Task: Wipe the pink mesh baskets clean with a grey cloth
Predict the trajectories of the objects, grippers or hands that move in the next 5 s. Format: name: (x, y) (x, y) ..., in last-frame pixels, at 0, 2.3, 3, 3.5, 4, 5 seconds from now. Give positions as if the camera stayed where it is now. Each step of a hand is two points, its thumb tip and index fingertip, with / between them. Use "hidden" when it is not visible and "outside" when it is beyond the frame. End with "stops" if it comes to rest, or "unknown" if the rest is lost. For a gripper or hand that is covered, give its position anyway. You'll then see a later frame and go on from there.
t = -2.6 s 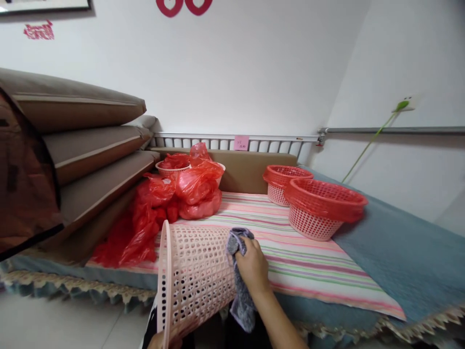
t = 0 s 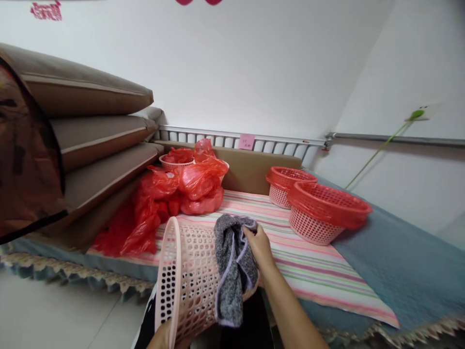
pink mesh basket: (200, 273) hidden hidden (203, 278) (201, 287) hidden
grey cloth: (232, 264) (241, 268) (189, 241) (250, 281) (211, 273) (249, 275)
right hand: (245, 226)/(249, 220) (249, 250)/(246, 236) (195, 256)/(191, 235) (254, 257)/(252, 246) (218, 264)/(213, 245) (254, 270)/(250, 259)

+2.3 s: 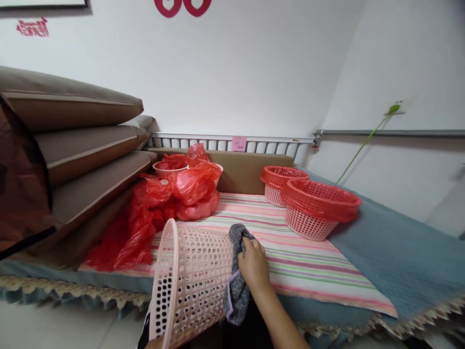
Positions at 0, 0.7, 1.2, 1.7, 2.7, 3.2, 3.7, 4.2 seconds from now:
pink mesh basket: hidden hidden (196, 285) (195, 295) hidden hidden (195, 276) (198, 273)
grey cloth: (238, 271) (181, 248) (247, 283) (206, 279) (246, 277) (209, 267) (242, 273) (241, 280)
right hand: (244, 252)/(241, 238) (188, 263)/(183, 242) (250, 258)/(248, 247) (212, 269)/(207, 250) (250, 272)/(246, 261) (214, 262)/(211, 246) (246, 257)/(244, 247) (244, 259)/(247, 250)

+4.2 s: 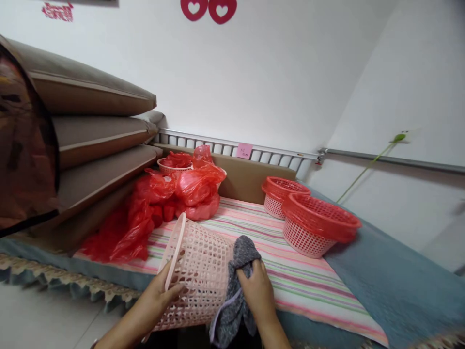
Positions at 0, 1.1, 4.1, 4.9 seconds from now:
pink mesh basket: (198, 273) (197, 282) (203, 281) (205, 281)
grey cloth: (238, 286) (240, 291) (240, 286) (250, 291)
left hand: (186, 275)/(181, 251) (185, 300)/(182, 269) (190, 306)/(196, 282) (191, 322)/(199, 293)
right hand: (243, 265)/(245, 257) (251, 273)/(249, 265) (247, 263)/(245, 254) (259, 272)/(256, 265)

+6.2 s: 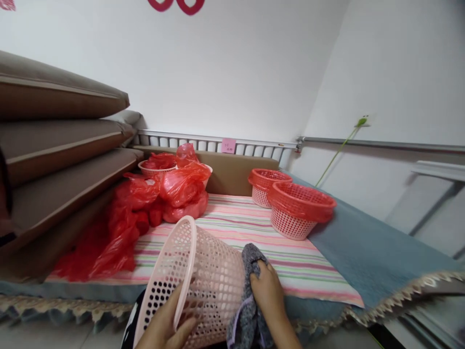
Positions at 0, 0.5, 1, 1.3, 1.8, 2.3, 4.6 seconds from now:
pink mesh basket: (198, 286) (202, 287) (196, 286) (193, 286) (203, 275) (193, 282) hidden
grey cloth: (248, 294) (191, 272) (248, 297) (234, 290) (176, 264) (238, 292) (284, 245)
left hand: (193, 314)/(196, 280) (183, 323)/(188, 285) unknown
right hand: (258, 273)/(255, 262) (197, 262)/(189, 251) (256, 280)/(251, 270) (241, 276)/(235, 265) (177, 268)/(173, 262) (248, 270)/(244, 262) (277, 246)/(276, 245)

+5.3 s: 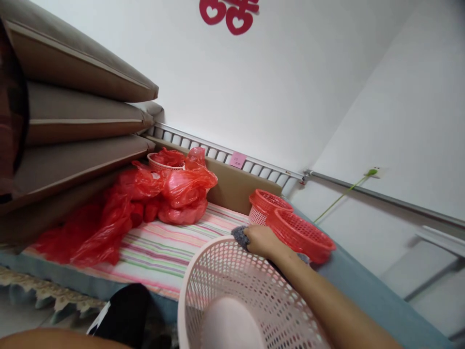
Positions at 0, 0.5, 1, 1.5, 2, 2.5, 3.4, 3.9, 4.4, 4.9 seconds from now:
pink mesh basket: (247, 302) (243, 286) (248, 298) (263, 310) (239, 290) (229, 294) (235, 293) (236, 302) (189, 285) (188, 293)
grey cloth: (243, 238) (301, 336) (310, 335) (273, 259) (269, 278) (270, 307) (254, 262) (253, 262) (279, 291) (234, 307)
right hand: (252, 244)/(248, 242) (297, 299)/(296, 296) (305, 303)/(306, 303) (263, 242)/(261, 241) (273, 243)/(272, 243) (270, 268)/(272, 266) (254, 237)/(252, 237) (254, 244)/(252, 246) (287, 257)/(284, 249) (236, 287)/(236, 280)

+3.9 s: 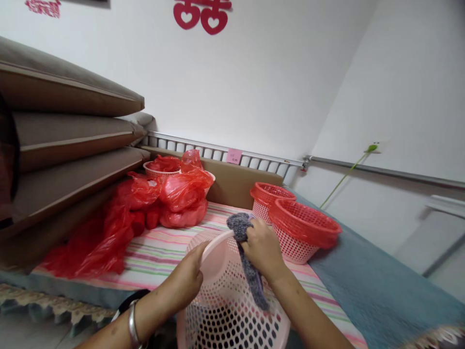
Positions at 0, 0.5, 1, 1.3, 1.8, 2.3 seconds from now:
pink mesh basket: (231, 296) (188, 285) (185, 291) (206, 272) (182, 232) hidden
grey cloth: (247, 254) (268, 279) (234, 302) (271, 307) (265, 295) (243, 258)
left hand: (199, 273)/(218, 239) (165, 239)/(171, 229) (184, 307)/(181, 281) (177, 251)/(177, 246) (145, 242)/(148, 238) unknown
right hand: (247, 236)/(246, 239) (272, 245)/(272, 237) (234, 282)/(236, 275) (280, 285)/(276, 279) (274, 275)/(273, 272) (247, 241)/(249, 240)

